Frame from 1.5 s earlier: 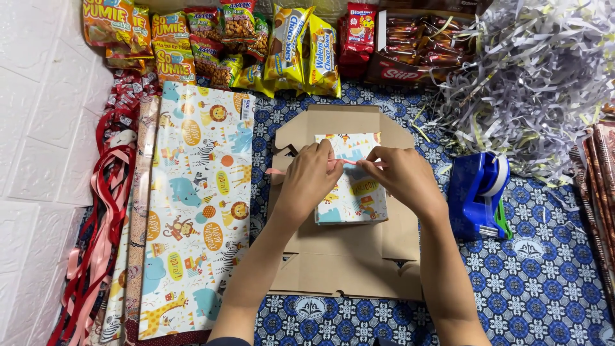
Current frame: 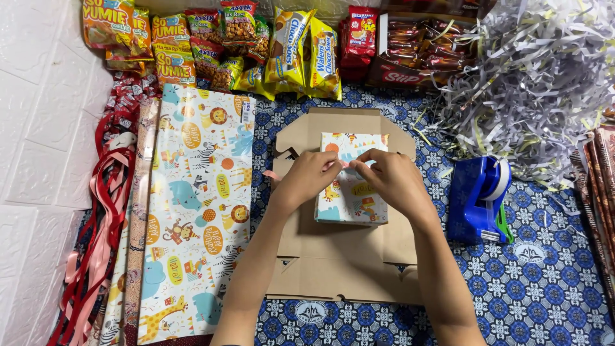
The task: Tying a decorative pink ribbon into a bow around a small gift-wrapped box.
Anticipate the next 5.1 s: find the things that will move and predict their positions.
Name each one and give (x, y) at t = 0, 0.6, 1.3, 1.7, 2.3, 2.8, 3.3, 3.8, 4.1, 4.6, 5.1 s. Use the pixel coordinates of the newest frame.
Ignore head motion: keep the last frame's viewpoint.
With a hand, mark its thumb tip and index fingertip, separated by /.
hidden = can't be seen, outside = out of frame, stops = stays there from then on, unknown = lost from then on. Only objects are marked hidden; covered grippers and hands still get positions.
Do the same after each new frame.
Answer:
pink ribbon: (346, 164) (351, 167) (356, 166) (353, 162) (341, 164) (347, 160) (356, 155) stops
left hand: (337, 162)/(329, 176) (338, 161)/(328, 175) (342, 163)/(333, 175) (340, 163)/(335, 172) (334, 159)/(335, 173) (345, 136)/(349, 158) (350, 148)/(354, 159) (344, 154)/(358, 152) (346, 151)/(357, 155) (339, 159)/(359, 140) (361, 165)/(353, 154)
right hand: (358, 164)/(360, 166) (372, 167)/(376, 171) (373, 158)/(374, 175) (369, 151)/(363, 167) (349, 165)/(345, 167) (358, 166)/(349, 165) (365, 161)/(355, 156) (366, 164)/(352, 153) (365, 162)/(354, 154) (360, 162)/(363, 142) (356, 156)/(357, 153)

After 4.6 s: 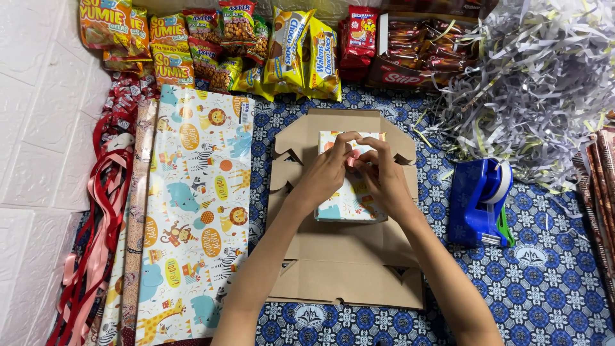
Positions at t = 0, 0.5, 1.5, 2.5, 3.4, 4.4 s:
left hand: (338, 161)/(358, 141) (359, 167)/(352, 156) (349, 148)/(345, 150) (350, 153)/(346, 153) (327, 157)/(322, 158) (329, 160)/(336, 144)
right hand: (359, 164)/(362, 144) (355, 158)/(356, 155) (353, 165)/(350, 163) (360, 154)/(359, 156) (383, 157)/(381, 161) (361, 164)/(355, 156)

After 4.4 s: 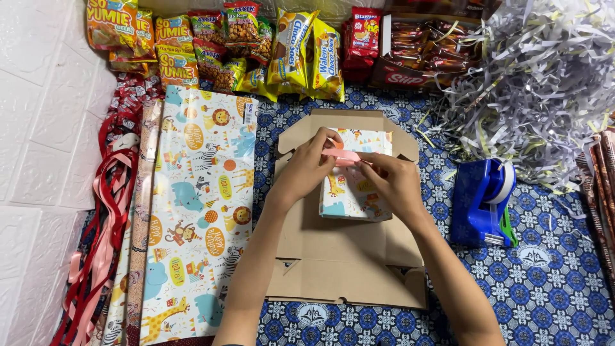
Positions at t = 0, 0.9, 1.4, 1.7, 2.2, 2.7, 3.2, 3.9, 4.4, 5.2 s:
small gift box wrapped in animal-print paper: (357, 174) (356, 174) (356, 173) (358, 159) (354, 155) (351, 179) stops
pink ribbon: (347, 158) (353, 165) (355, 164) (357, 158) (350, 170) stops
left hand: (332, 160)/(339, 144) (341, 176)/(333, 151) (336, 147)/(324, 143) (330, 149)/(325, 124) (323, 165)/(309, 116) (328, 165)/(310, 130) (343, 182)/(338, 171) (266, 147)/(266, 147) (328, 170)/(326, 166) (345, 169)/(333, 172)
right hand: (363, 165)/(357, 156) (379, 171)/(377, 165) (390, 164)/(394, 165) (387, 158)/(396, 143) (380, 165)/(386, 133) (379, 168)/(378, 158) (361, 172)/(362, 167) (433, 148)/(432, 150) (368, 164)/(365, 161) (356, 169)/(369, 168)

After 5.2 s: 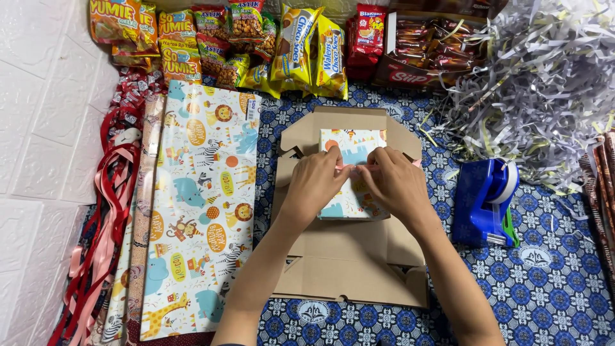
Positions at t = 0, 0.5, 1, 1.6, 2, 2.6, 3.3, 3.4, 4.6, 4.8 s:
left hand: (348, 167)/(336, 170) (345, 167)/(340, 172) (349, 167)/(343, 170) (346, 164)/(340, 170) (347, 165)/(341, 169) (345, 166)/(338, 171) (344, 165)/(338, 172) (344, 164)/(340, 173) (347, 159)/(360, 158) (346, 161)/(369, 143)
right hand: (359, 167)/(372, 166) (361, 169)/(378, 172) (362, 169)/(368, 172) (369, 165)/(373, 170) (366, 167)/(369, 167) (378, 164)/(375, 171) (365, 170)/(363, 171) (359, 174)/(359, 172) (360, 163)/(355, 155) (358, 164)/(359, 150)

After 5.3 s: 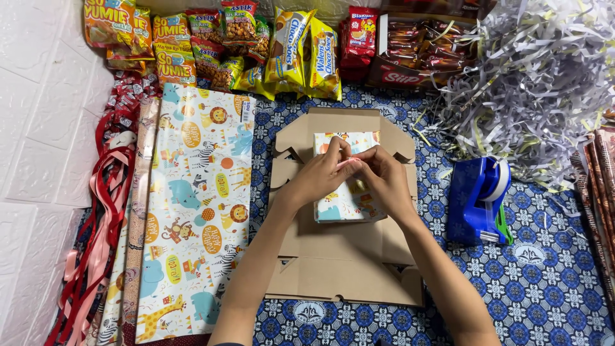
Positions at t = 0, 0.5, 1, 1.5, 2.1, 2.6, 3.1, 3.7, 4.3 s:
left hand: (358, 164)/(348, 158) (342, 152)/(343, 156) (344, 155)/(343, 158) (348, 162)/(345, 161) (345, 159)/(344, 161) (339, 155)/(335, 158) (329, 152)/(327, 156) (338, 168)/(341, 159) (334, 177)/(343, 162)
right hand: (353, 163)/(351, 159) (351, 164)/(350, 159) (353, 172)/(347, 168) (353, 170)/(348, 161) (359, 164)/(354, 162) (378, 157)/(374, 155) (381, 159)/(379, 158) (377, 170)/(370, 153) (358, 184)/(355, 179)

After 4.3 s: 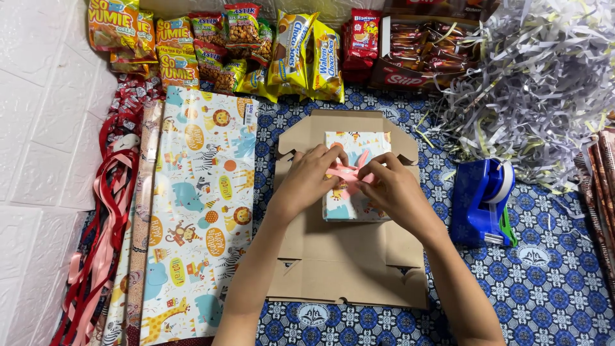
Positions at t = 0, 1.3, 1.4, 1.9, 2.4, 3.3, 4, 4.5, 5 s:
small gift box wrapped in animal-print paper: (357, 177) (358, 176) (359, 176) (358, 149) (359, 151) (356, 149) (526, 175) (590, 258) (570, 231)
pink ribbon: (354, 174) (358, 168) (358, 168) (354, 160) (357, 159) (358, 154) (560, 212) (594, 249) (582, 224)
left hand: (337, 179)/(346, 164) (330, 157)/(322, 158) (339, 153)/(324, 156) (330, 155)/(318, 125) (332, 158)/(315, 133) (333, 160)/(316, 124) (317, 170)/(314, 137) (337, 187)/(344, 164) (337, 194)/(348, 178)
right hand: (362, 187)/(359, 181) (390, 154)/(394, 157) (387, 155)/(391, 157) (388, 149)/(394, 127) (397, 147)/(400, 126) (387, 154)/(390, 121) (584, 205)/(586, 193) outside outside

